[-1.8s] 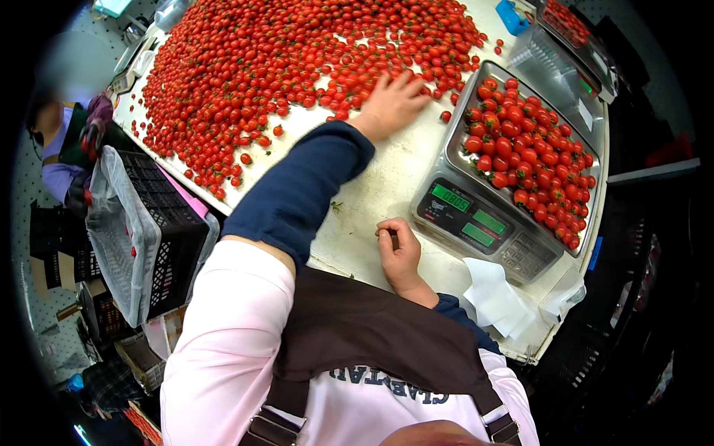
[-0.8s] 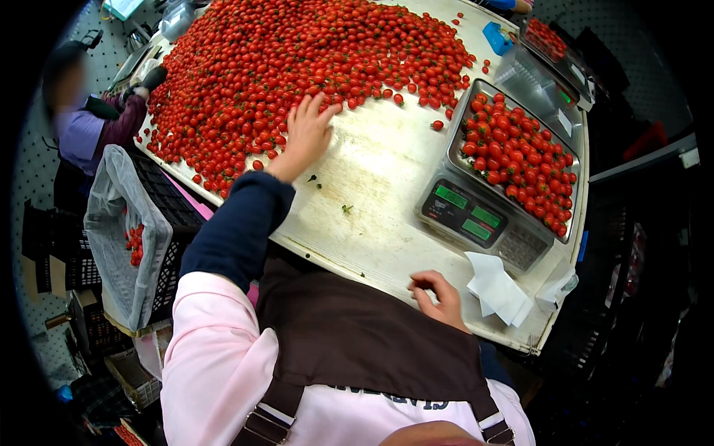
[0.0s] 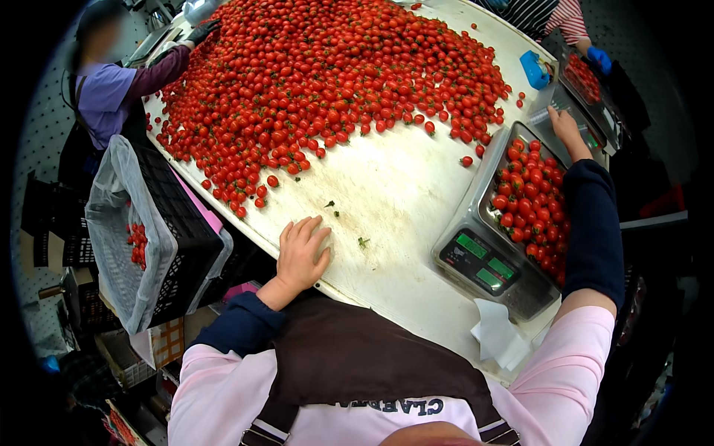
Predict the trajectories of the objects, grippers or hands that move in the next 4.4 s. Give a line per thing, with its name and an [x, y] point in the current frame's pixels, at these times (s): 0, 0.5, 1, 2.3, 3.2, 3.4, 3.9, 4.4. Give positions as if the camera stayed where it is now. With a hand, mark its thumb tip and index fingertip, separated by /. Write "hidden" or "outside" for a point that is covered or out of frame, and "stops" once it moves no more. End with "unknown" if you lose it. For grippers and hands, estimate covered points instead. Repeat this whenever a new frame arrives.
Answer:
clear plastic clamshell container: [554, 118] [547, 116] [550, 118] [370, 206] stops
cherry tomato: hidden hidden hidden hidden [399, 42] [306, 35] hidden hidden
left hand: [325, 252]/[327, 230] [323, 253]/[324, 233] [323, 254]/[324, 234] [313, 240]/[303, 211] [312, 242]/[303, 216] [312, 238]/[302, 214] [310, 234]/[306, 208] [307, 134]/[302, 125]
right hand: [546, 105]/[557, 114] [543, 97]/[548, 108] [556, 103]/[561, 107] [414, 58]/[409, 55] [394, 44]/[400, 41] [308, 26]/[311, 32] [174, 235]/[158, 218] [419, 266]/[418, 258]

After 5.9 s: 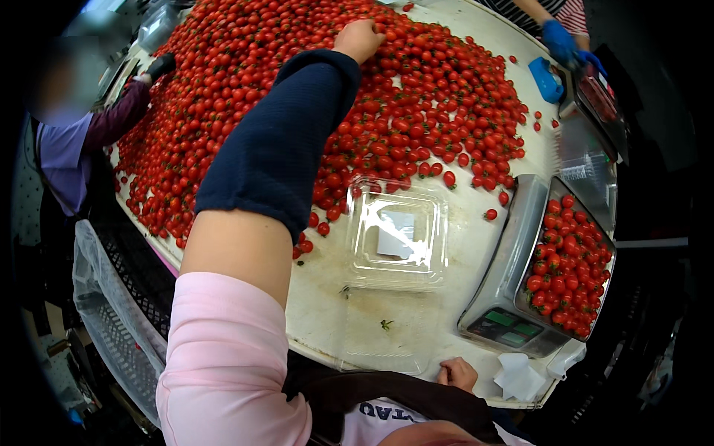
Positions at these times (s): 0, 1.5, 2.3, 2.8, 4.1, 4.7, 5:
small bunch of cherry tomatoes: [373, 37] [453, 98] [449, 97] [166, 294] hidden hidden hidden
cherry tomato: hidden hidden hidden hidden [349, 124] [172, 291] [142, 367]
left hand: [382, 35]/[372, 29] [462, 101]/[457, 97] [457, 72]/[461, 81] [134, 269]/[152, 272] [355, 128]/[352, 125] [185, 279]/[163, 272] [138, 345]/[118, 343]
right hand: [443, 368]/[444, 367] [442, 364]/[442, 364] [440, 364]/[442, 364] [445, 357]/[444, 359] [446, 358]/[446, 359] [449, 352]/[448, 352] [452, 348]/[451, 347]

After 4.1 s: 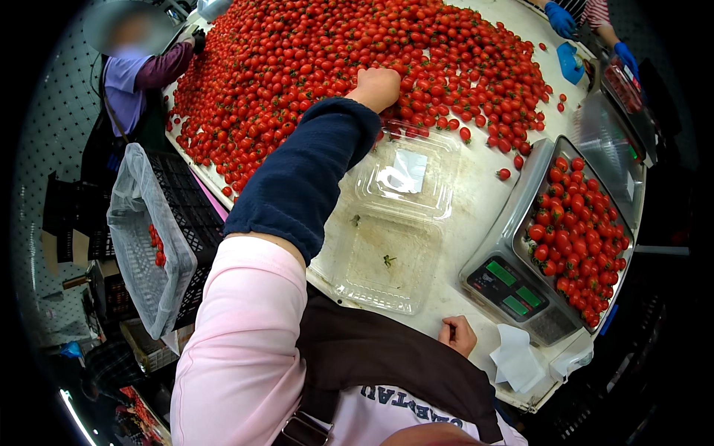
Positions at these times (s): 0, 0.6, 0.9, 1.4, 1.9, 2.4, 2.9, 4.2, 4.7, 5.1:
white paper liner: [514, 355] [514, 355] [514, 355] [514, 355] [514, 355] [514, 355] [513, 346] [406, 281] [400, 276] [396, 280]
white paper liner: hidden hidden hidden hidden hidden hidden [517, 370] [516, 354] stops
cherry tomato: [384, 87] [205, 171] [154, 247] hidden hidden hidden hidden hidden hidden hidden
left hand: [388, 90]/[387, 88] [218, 163]/[203, 152] [159, 226]/[141, 218] [353, 148]/[344, 121] [316, 133]/[309, 123] [352, 250]/[345, 217] [404, 298]/[416, 283] [395, 283]/[402, 269] [384, 283]/[391, 271] [379, 282]/[388, 268]
right hand: [446, 323]/[446, 323] [451, 318]/[450, 317] [454, 314]/[453, 312] [459, 312]/[458, 310] [457, 313]/[455, 310] [460, 335]/[460, 325] [496, 368]/[515, 356] [512, 360]/[515, 360] [514, 361]/[518, 361] [521, 359]/[524, 359]

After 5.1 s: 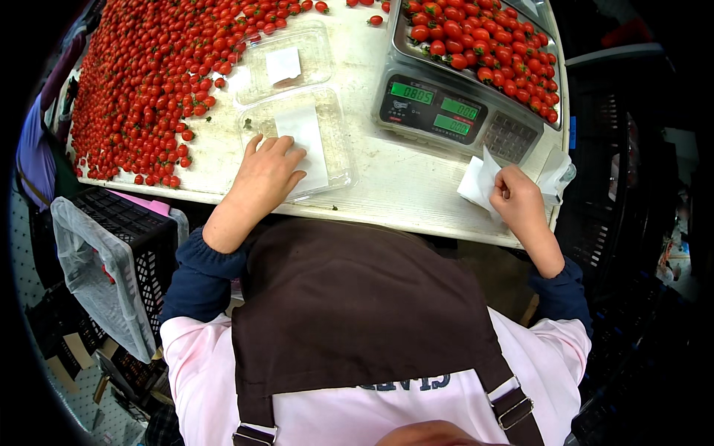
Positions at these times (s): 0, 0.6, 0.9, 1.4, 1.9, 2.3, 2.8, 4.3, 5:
white paper liner: [301, 147] [275, 156] [267, 156] [288, 160] stops
white paper liner: [490, 182] [309, 144] [304, 146] [326, 147] stops
handful of cherry tomatoes: hidden hidden hidden hidden hidden hidden [444, 30] [413, 124] [294, 125]
left hand: [299, 171]/[301, 154] [288, 174]/[287, 161] [285, 174]/[281, 164] [286, 173]/[280, 158] [316, 100]/[318, 80] [433, 51]/[441, 20] [440, 51]/[454, 37] [391, 78]/[412, 93] [259, 98]/[291, 96]
right hand: [496, 189]/[500, 186] [320, 126]/[321, 125] [323, 152]/[319, 148] [433, 42]/[425, 8] [503, 45]/[504, 20] [484, 46]/[474, 19] [491, 64]/[498, 29] [432, 69]/[429, 52] [480, 121]/[470, 113]

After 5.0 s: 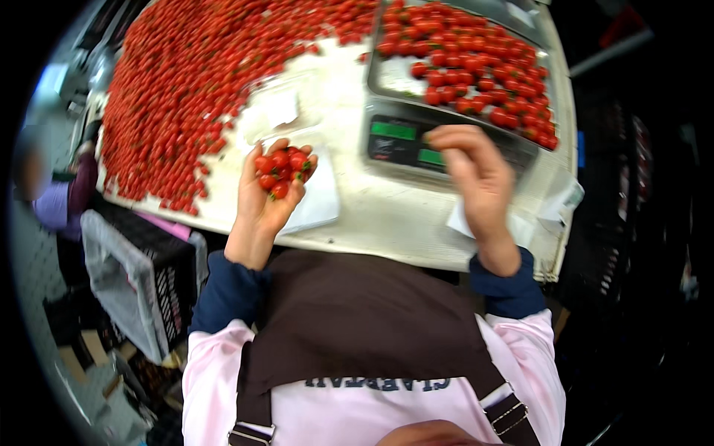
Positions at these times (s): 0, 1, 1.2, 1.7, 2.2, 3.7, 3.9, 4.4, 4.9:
handful of cherry tomatoes: [282, 169] [290, 183] [286, 183] [286, 183] [299, 172] [304, 187] stops
left hand: [256, 144]/[283, 141] [289, 167]/[290, 161] [267, 156]/[270, 152] [255, 144]/[259, 138] [316, 184]/[313, 177] [326, 122]/[326, 95] [343, 110]/[345, 86] [422, 92]/[415, 56] [394, 30]/[389, 23]
right hand: [447, 154]/[434, 147] [301, 238]/[312, 215] [300, 238]/[305, 214] [464, 73]/[454, 44] [485, 65]/[479, 53] [450, 89]/[436, 54] [471, 106]/[464, 68] [500, 93]/[505, 62] [489, 93]/[498, 67]

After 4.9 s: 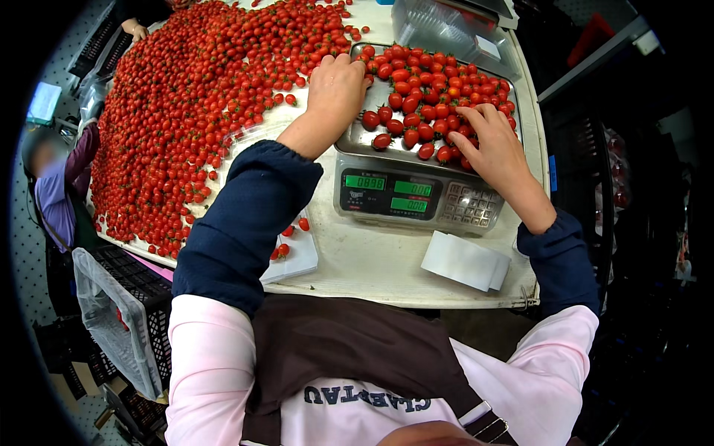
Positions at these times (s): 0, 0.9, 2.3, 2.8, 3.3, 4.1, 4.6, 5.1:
cherry tomato: [365, 81] [99, 295] hidden hidden hidden hidden hidden hidden
handful of cherry tomatoes: hidden hidden [383, 110] [385, 101] [335, 157] [264, 243] stops
handful of cherry tomatoes: hidden hidden [453, 116] [464, 111] [453, 118] [287, 216] stops
left hand: [365, 80]/[360, 73] [106, 290]/[97, 280] [398, 130]/[401, 103] [402, 105]/[394, 86] [333, 129]/[352, 120] [244, 218]/[252, 208] [213, 215]/[225, 207] [225, 212]/[235, 205]
right hand: [455, 137]/[463, 109] [471, 132]/[473, 107] [442, 135]/[440, 110] [457, 111]/[456, 99] [456, 93]/[437, 86] [308, 172]/[310, 151] [401, 104]/[393, 77] [478, 127]/[483, 97]

